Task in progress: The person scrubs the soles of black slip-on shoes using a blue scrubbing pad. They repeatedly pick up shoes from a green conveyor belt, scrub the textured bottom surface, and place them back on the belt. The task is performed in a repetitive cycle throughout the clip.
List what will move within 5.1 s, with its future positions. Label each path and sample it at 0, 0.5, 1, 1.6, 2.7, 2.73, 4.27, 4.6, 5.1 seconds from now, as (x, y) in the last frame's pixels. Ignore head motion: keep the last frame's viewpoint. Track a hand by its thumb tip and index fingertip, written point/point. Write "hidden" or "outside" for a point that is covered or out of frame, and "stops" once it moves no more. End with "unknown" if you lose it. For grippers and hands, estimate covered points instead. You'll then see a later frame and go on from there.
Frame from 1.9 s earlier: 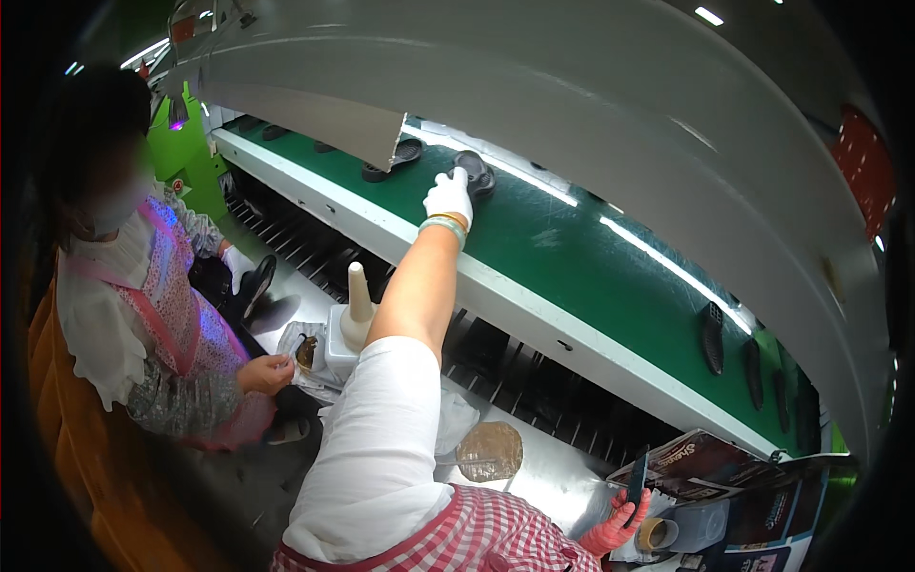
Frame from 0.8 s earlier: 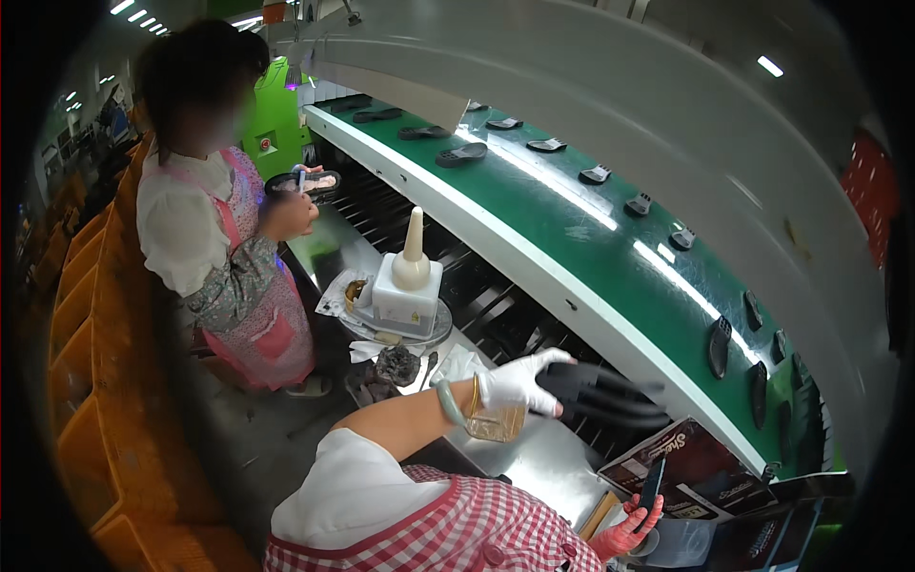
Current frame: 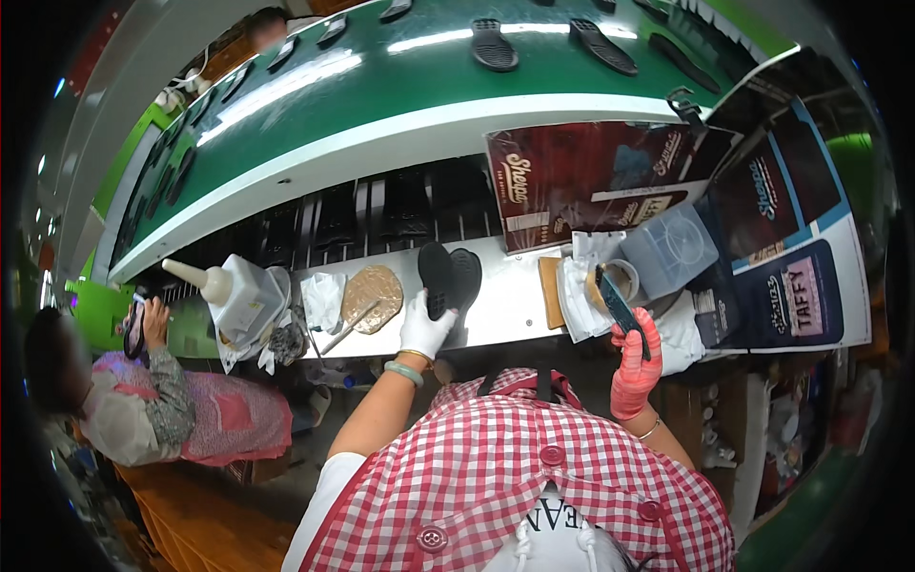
blue scrubbing pad: (619, 307) (638, 298) (632, 298) (625, 292) (534, 319) (533, 321) (516, 356) (538, 362) (636, 296)
black shoe sole: (436, 277) (444, 285) (451, 283) (498, 307) (499, 293) (497, 292) (530, 367) (528, 368) (484, 313)
left hand: (456, 313)/(427, 290) (447, 313)/(427, 284) (446, 316)/(442, 284) (473, 311)/(494, 304) (438, 299)/(494, 290) (437, 296)/(493, 290) (503, 301)/(547, 341) (502, 298)/(532, 354) (444, 306)/(476, 299)
right hand: (633, 335)/(638, 312) (659, 302)/(656, 294) (645, 293)/(644, 288) (639, 287)/(637, 284) (562, 304)/(549, 301) (560, 308)/(548, 304) (523, 334)/(518, 340) (564, 340)/(557, 343) (654, 291)/(650, 287)

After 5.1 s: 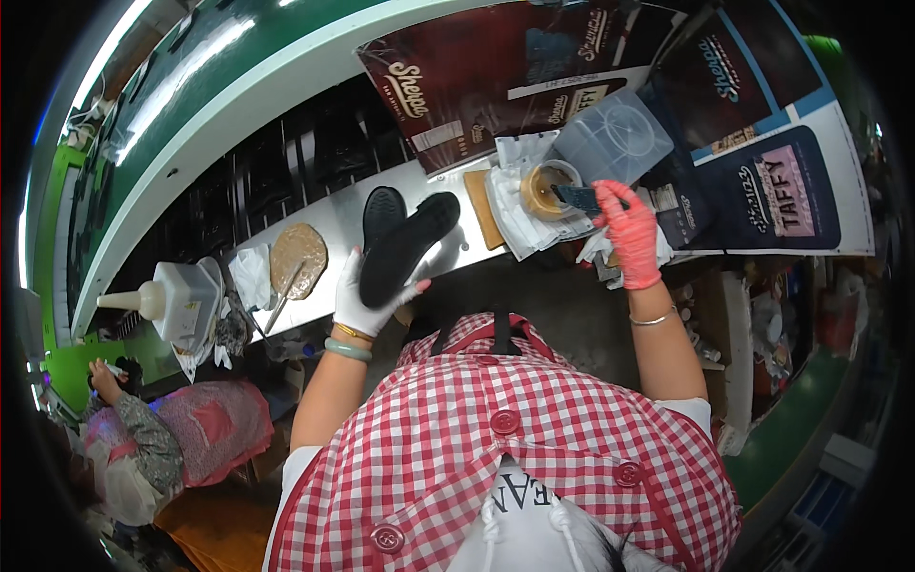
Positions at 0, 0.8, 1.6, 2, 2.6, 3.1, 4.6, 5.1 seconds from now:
blue scrubbing pad: (580, 199) (519, 221) (477, 212) (482, 202) (469, 288) (474, 246) (366, 283) (369, 265)
black shoe sole: (407, 249) (417, 241) (428, 227) (429, 235) (424, 223) (430, 231) (414, 289) (411, 293)
left hand: (361, 252)/(395, 235) (377, 259)/(427, 248) (394, 276)/(448, 234) (396, 285)/(451, 246) (375, 256)/(434, 231) (377, 262)/(445, 240) (364, 251)/(404, 267) (359, 251)/(381, 267)
right hand: (601, 190)/(596, 187) (562, 198)/(544, 201) (527, 195)/(503, 187) (531, 178)/(508, 180) (505, 252)/(486, 258) (519, 215)/(497, 219) (363, 247)/(369, 264) (366, 237)/(373, 252)

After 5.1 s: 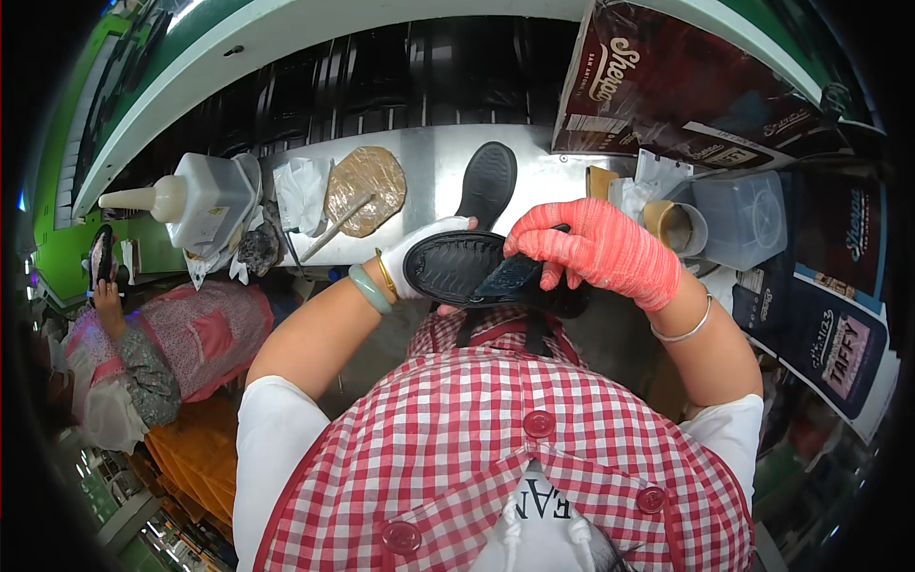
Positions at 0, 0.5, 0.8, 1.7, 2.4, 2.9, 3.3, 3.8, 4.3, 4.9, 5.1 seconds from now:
blue scrubbing pad: (512, 273) (564, 278) (485, 279) (751, 323) (710, 265) (692, 246) (687, 241) (652, 284) (622, 308) (596, 354) (598, 362)
black shoe sole: (493, 272) (485, 268) (494, 266) outside stops
black shoe sole: (485, 189) (485, 189) (485, 189) (485, 189) (484, 176) (514, 222) (527, 243) (543, 249) (560, 256) (578, 253) (584, 274)
left hand: (466, 219)/(489, 248) (460, 213)/(491, 253) (480, 210)/(513, 251) outside (495, 235)/(462, 196) (493, 275)/(505, 244) (493, 254)/(520, 236) (476, 248)/(542, 242) (478, 257)/(553, 241) (571, 295)/(589, 248) (528, 242)/(594, 247)
right hand: (527, 242)/(516, 253) (597, 255)/(582, 259) (537, 333)/(520, 302) (753, 384)/(764, 353) (738, 290)/(736, 270) (708, 248)/(703, 240) (705, 243)/(699, 235) (707, 279)/(688, 266) (672, 301)/(651, 284) (635, 345)/(618, 333) (641, 345)/(618, 332)

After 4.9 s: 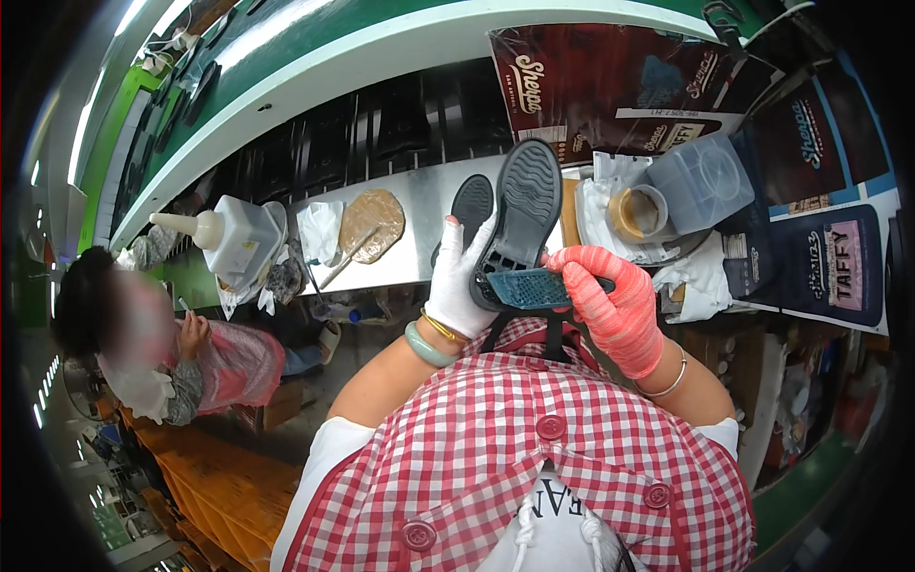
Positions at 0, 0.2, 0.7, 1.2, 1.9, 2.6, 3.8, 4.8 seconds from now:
blue scrubbing pad: (536, 287) (537, 292) (519, 296) (528, 293) (664, 221) (636, 229) (592, 193) (544, 291)
black shoe sole: (520, 223) (533, 246) (525, 305) (528, 302) (504, 256) (512, 245) (543, 226) (540, 234)
left hand: (513, 250)/(533, 221) (478, 221)/(539, 220) (515, 234)/(557, 271) (504, 227)/(542, 283) (449, 246)/(489, 246) (466, 252)/(508, 253) (486, 266)/(533, 246) (473, 241)/(525, 236)
right hand: (568, 273)/(554, 269) (568, 265)/(552, 266) (526, 263)/(521, 267) (550, 262)/(543, 270) (685, 216)/(681, 213) (675, 218)/(661, 218) (635, 183)/(616, 178) (575, 271)/(558, 273)

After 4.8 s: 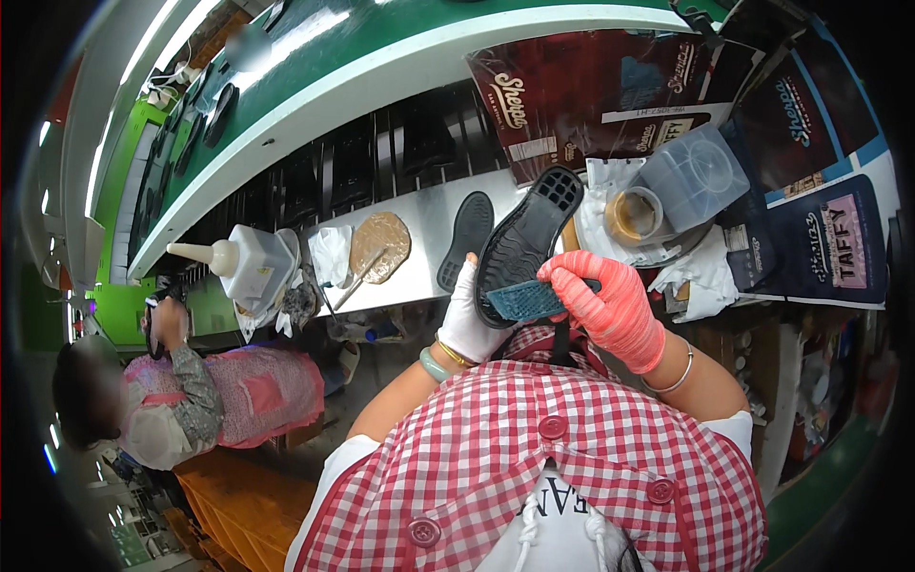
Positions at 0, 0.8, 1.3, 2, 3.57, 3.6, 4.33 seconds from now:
blue scrubbing pad: (532, 299) (505, 304) (523, 310) (511, 286) (645, 220) (648, 221) (656, 236)
black shoe sole: (526, 245) (523, 306) (523, 316) (531, 310) (393, 160) (395, 155) (390, 13)
left hand: (468, 256)/(519, 248) (484, 264)/(527, 284) (483, 264)/(523, 300) (492, 254)/(537, 287) (407, 225)/(366, 148) (384, 221)/(373, 142) (480, 275)/(455, 254)
right hand: (560, 277)/(546, 281) (507, 276)/(506, 281) (537, 277)/(535, 286) (556, 299)/(543, 276) (686, 205)/(677, 205) (688, 207)/(679, 207) (694, 230)/(685, 227)

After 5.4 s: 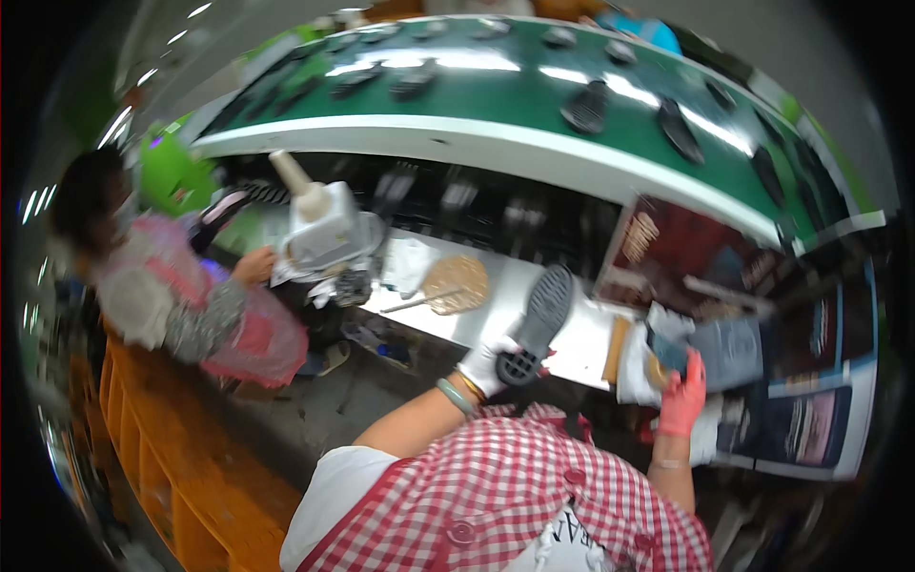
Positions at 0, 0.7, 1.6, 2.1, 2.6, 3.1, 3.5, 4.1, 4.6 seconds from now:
blue scrubbing pad: (669, 352) (679, 372) (651, 363) (622, 345) (600, 359) (594, 372) (596, 370) (584, 373) (620, 387)
black shoe sole: (536, 325) (558, 337) (558, 339) (572, 336) (573, 316) (583, 328) (588, 367) (576, 395) (570, 388)
left hand: (519, 346)/(545, 323) (555, 339)/(571, 333) (527, 320)/(568, 333) (533, 313)/(585, 323) (529, 300)/(577, 301) (547, 298)/(597, 312) (571, 307)/(611, 347) (586, 318)/(604, 365) (575, 331)/(582, 371)
right hand: (681, 368)/(688, 351) (691, 370)/(693, 370) (690, 364)/(678, 360) (655, 340)/(642, 336) (631, 352)/(618, 347) (620, 366)/(609, 362) (618, 346)/(606, 355) (598, 353)/(590, 356) (657, 374)/(645, 377)

